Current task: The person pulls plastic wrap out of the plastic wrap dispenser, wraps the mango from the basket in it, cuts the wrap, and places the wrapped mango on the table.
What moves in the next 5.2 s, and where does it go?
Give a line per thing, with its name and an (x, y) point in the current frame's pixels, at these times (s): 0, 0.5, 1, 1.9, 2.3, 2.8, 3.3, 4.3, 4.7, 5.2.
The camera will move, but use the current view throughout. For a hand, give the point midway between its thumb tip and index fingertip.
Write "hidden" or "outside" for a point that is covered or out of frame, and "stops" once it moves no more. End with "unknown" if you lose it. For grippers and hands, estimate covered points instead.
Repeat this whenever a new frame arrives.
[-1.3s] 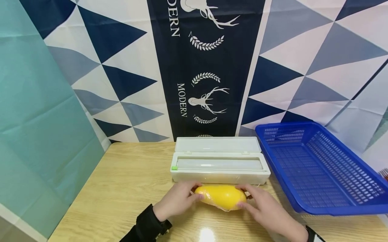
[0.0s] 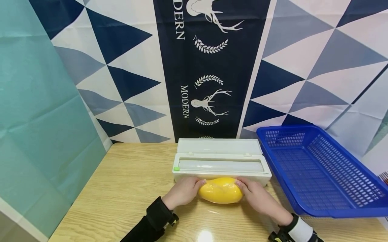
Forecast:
left hand: (210, 185) (210, 186) (208, 188) (225, 199) (226, 195) (226, 194) (220, 192) (215, 192) (215, 189) (218, 193)
right hand: (241, 180) (240, 181) (240, 181) (241, 183) (244, 184) (236, 194) (235, 193) (236, 195) (237, 193) (238, 189)

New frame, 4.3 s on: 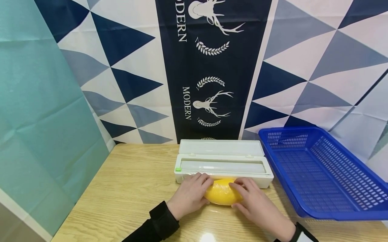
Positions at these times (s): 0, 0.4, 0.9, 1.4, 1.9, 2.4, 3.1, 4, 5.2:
right hand: (237, 196) (239, 194) (240, 190) (240, 192) (238, 194) (238, 191) stops

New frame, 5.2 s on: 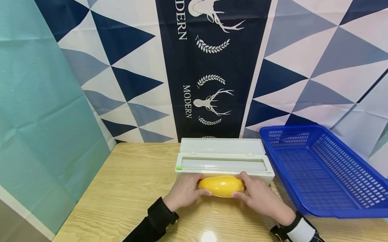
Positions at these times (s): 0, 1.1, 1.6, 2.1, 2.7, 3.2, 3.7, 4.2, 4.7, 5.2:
left hand: (215, 187) (214, 186) (212, 187) (209, 188) (212, 186) (223, 195) (221, 188) stops
right hand: (239, 187) (240, 184) (240, 185) (240, 187) (243, 190) (243, 186) (243, 184) (248, 182) (234, 194) (238, 191)

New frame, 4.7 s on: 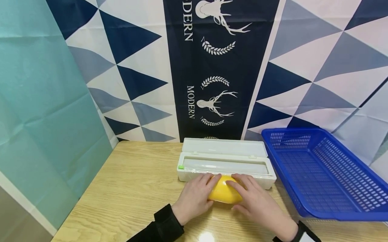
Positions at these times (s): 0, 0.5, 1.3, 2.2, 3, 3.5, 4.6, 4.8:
left hand: (224, 188) (223, 189) (217, 187) (217, 190) (217, 190) (217, 191) (215, 184) (214, 183)
right hand: (237, 195) (240, 191) (243, 190) (243, 192) (241, 190) stops

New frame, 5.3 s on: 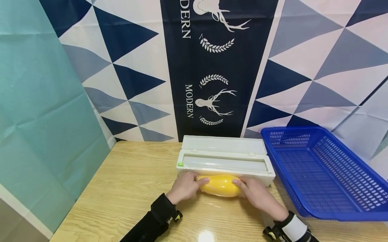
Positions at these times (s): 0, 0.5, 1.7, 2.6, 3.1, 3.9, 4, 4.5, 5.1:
left hand: (211, 184) (211, 182) (223, 184) (221, 185) (220, 183) (217, 184) (218, 185) (219, 186) (218, 189)

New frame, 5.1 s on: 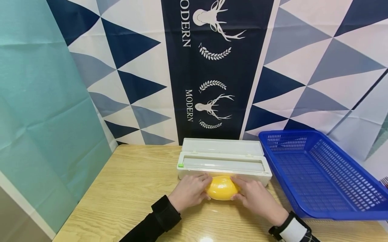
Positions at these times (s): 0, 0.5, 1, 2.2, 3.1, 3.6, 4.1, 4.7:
clear plastic wrap sheet: (222, 183) (222, 184) (221, 184) (220, 185) (218, 185) (218, 184) (218, 185) (211, 191)
left hand: (217, 190) (217, 190) (216, 191) (216, 188) (194, 169) (195, 168) (195, 167) (194, 165)
right hand: (237, 188) (237, 187) (236, 186) (236, 189) (237, 190) (237, 190) (237, 190) (203, 172)

